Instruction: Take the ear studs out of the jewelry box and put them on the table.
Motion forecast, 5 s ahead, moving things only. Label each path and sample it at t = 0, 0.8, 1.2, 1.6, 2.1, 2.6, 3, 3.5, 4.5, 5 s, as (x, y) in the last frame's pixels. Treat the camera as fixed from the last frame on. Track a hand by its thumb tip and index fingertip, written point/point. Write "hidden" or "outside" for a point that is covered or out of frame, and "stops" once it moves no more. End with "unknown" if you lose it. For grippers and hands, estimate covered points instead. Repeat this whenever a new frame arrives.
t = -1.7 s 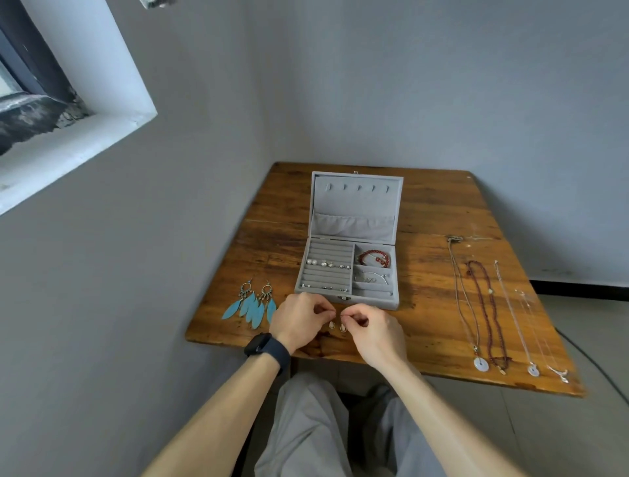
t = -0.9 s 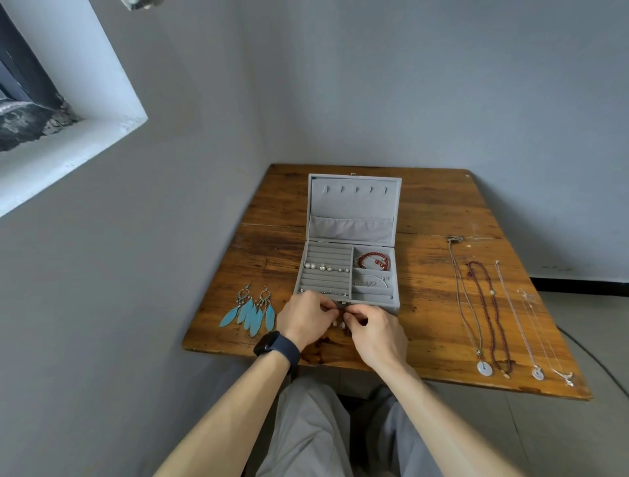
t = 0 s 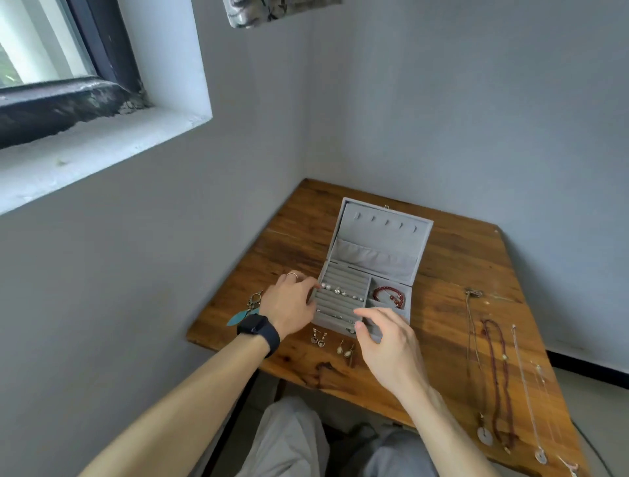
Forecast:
large pearl stud: (323, 285) (325, 279) (359, 342) (377, 366) stops
large pearl stud: (328, 287) (331, 280) (389, 359) (385, 372) stops
gold ornate pearl stud: (337, 290) (337, 290) (337, 290) (337, 290) (337, 290) (337, 290) (337, 290) (337, 290) (334, 292) (369, 329)
gold ornate pearl stud: (344, 293) (344, 293) (344, 293) (344, 293) (344, 293) (344, 293) (344, 293) (344, 293) (352, 294) (380, 331)
left hand: (314, 297)/(319, 281) (323, 278)/(324, 275) (358, 340)/(359, 332) (376, 363)/(373, 356) (372, 363)/(369, 353) (371, 366)/(370, 356) (369, 370)/(368, 357) (330, 305)/(335, 290) (333, 290)/(332, 287) (400, 358)/(400, 350)
right hand: (359, 323)/(355, 310) (334, 283)/(335, 279) (389, 365)/(388, 357) (388, 376)/(389, 371) (381, 372)/(387, 365) (384, 374)/(386, 367) (386, 385)/(390, 372) (382, 339)/(382, 323) (353, 292)/(353, 291) (415, 381)/(415, 376)

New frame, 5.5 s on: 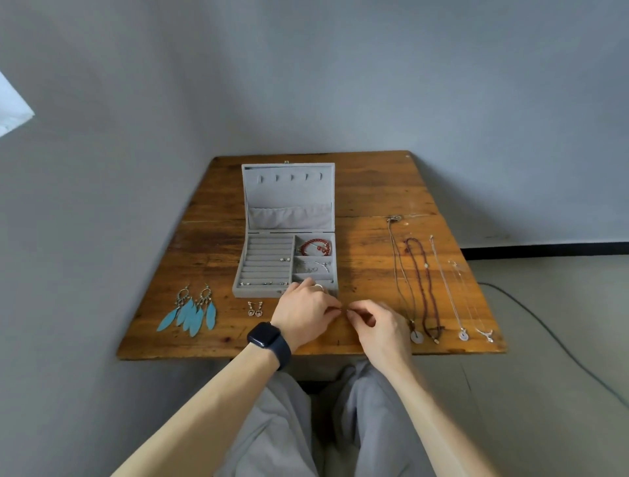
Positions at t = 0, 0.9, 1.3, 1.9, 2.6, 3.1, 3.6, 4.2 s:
small pearl stud: (282, 260) (282, 260) (282, 260) (282, 260) (283, 259) (243, 277) (244, 338) (247, 335)
small pearl stud: (288, 260) (288, 260) (288, 260) (288, 260) (287, 260) (277, 276) (253, 336) (253, 336)
left hand: (341, 303)/(344, 295) (342, 307)/(341, 298) (339, 304)/(338, 297) (264, 258)/(268, 247) (278, 254)/(283, 251) (241, 276)/(244, 272) (241, 334)/(244, 328) (242, 332)/(245, 325)
right hand: (350, 311)/(350, 307) (352, 319)/(352, 312) (352, 320)/(352, 307) (307, 261)/(304, 250) (287, 258)/(286, 255) (278, 277)/(277, 276) (255, 335)/(255, 331) (255, 336)/(257, 327)

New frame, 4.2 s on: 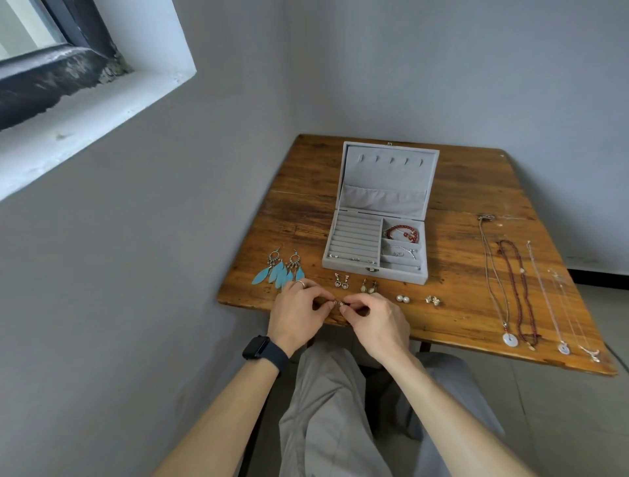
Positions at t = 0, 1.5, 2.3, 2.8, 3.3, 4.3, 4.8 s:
tiny silver stud: (331, 256) hidden hidden hidden (331, 253) (360, 309) (362, 308)
tiny silver stud: (336, 257) hidden (334, 256) (376, 281) (396, 311) (385, 315) (367, 309)
left hand: (331, 300)/(333, 294) (330, 259)/(332, 236) (323, 259)/(331, 234) (329, 255)/(335, 243) (333, 246)/(328, 249) (357, 311)/(355, 306) (357, 306)/(357, 301)
right hand: (342, 305)/(343, 298) (341, 252)/(339, 245) (334, 246)/(338, 250) (386, 274)/(382, 278) (401, 305)/(400, 308) (388, 317)/(385, 314) (368, 313)/(368, 302)

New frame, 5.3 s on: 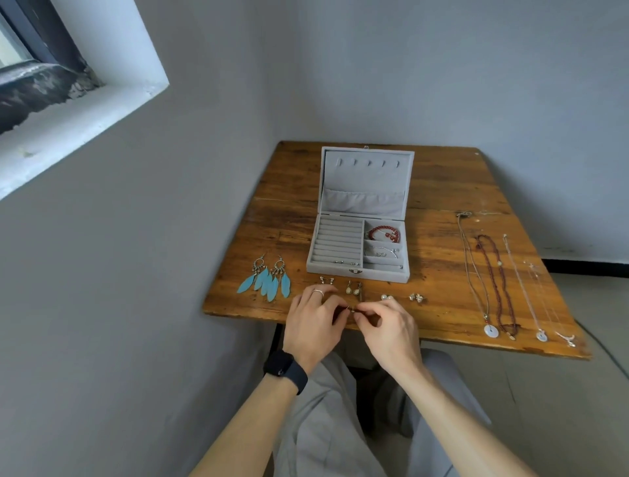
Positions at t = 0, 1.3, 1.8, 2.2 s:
left hand: (343, 311)/(342, 304) (336, 256)/(330, 252) (336, 265)/(336, 263) (336, 261)/(333, 260)
right hand: (356, 316)/(358, 305) (363, 357)/(370, 317) (364, 360)/(370, 315) (365, 362)/(371, 316)

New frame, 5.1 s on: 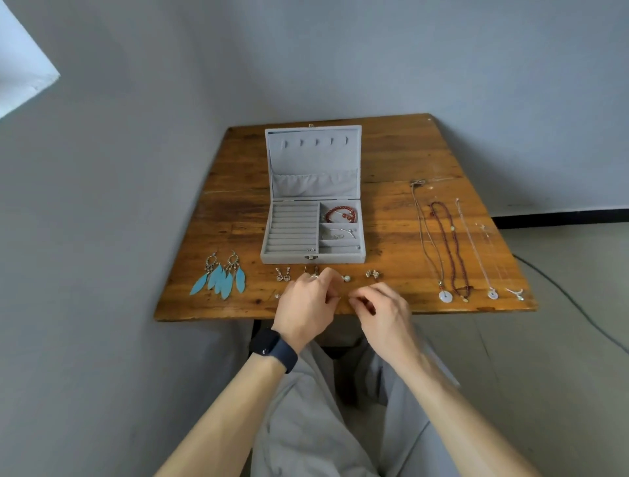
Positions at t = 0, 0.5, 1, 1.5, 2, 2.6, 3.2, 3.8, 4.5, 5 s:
tiny metal stud: (350, 297) (346, 298) (347, 298) (348, 298) (350, 294) (356, 289) (363, 291) (347, 296) stops
left hand: (337, 292)/(339, 276) (336, 293)/(339, 275) (335, 293)/(335, 283) (339, 291)/(338, 287) (334, 291)/(335, 288) (335, 292)/(337, 288) (336, 291)/(335, 288) (339, 291)/(338, 289) (287, 249)/(281, 230) (284, 248)/(277, 228)
right hand: (354, 302)/(352, 298) (351, 301)/(350, 294) (360, 302)/(359, 287) (353, 306)/(351, 297) (353, 296)/(357, 297) (359, 288)/(358, 290) (365, 295)/(367, 288) (349, 302)/(350, 294) (325, 247)/(323, 240) (303, 247)/(305, 245)

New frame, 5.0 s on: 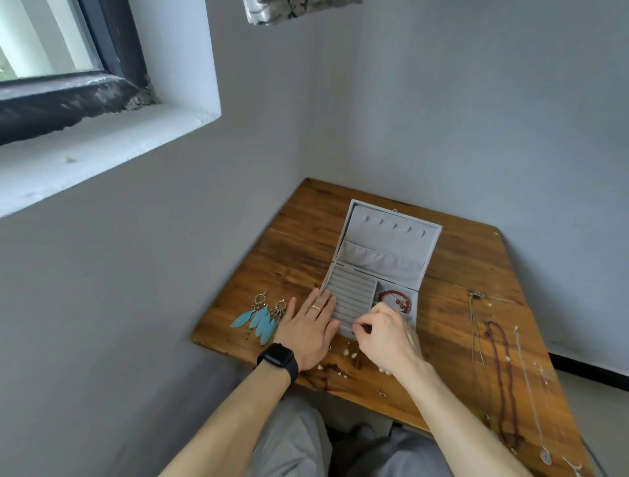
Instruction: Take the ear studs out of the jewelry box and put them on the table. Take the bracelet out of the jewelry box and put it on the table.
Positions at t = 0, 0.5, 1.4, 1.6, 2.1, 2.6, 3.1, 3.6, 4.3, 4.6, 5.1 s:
tiny crystal stud: hidden hidden hidden hidden (361, 331) (389, 341) (412, 404) stops
tiny crystal stud: (356, 327) (358, 318) (430, 426) (432, 427) (428, 426) (432, 412) (415, 406) stops
left hand: (334, 316)/(332, 292) (336, 315)/(332, 291) (354, 309)/(358, 314) (355, 313)/(356, 316) (361, 318)/(358, 318) (387, 336)/(383, 337) (411, 399)/(405, 397) (412, 400)/(408, 391) (414, 397)/(408, 393) (406, 378)/(401, 372) (359, 304)/(355, 280)
right hand: (353, 322)/(354, 319) (358, 311)/(357, 312) (442, 418)/(436, 419) (445, 422)/(440, 423) (440, 420)/(435, 419) (432, 418)/(432, 412) (413, 407)/(415, 400) (417, 409)/(420, 402) (418, 410)/(420, 401) (424, 411)/(424, 398) (417, 321)/(418, 311)

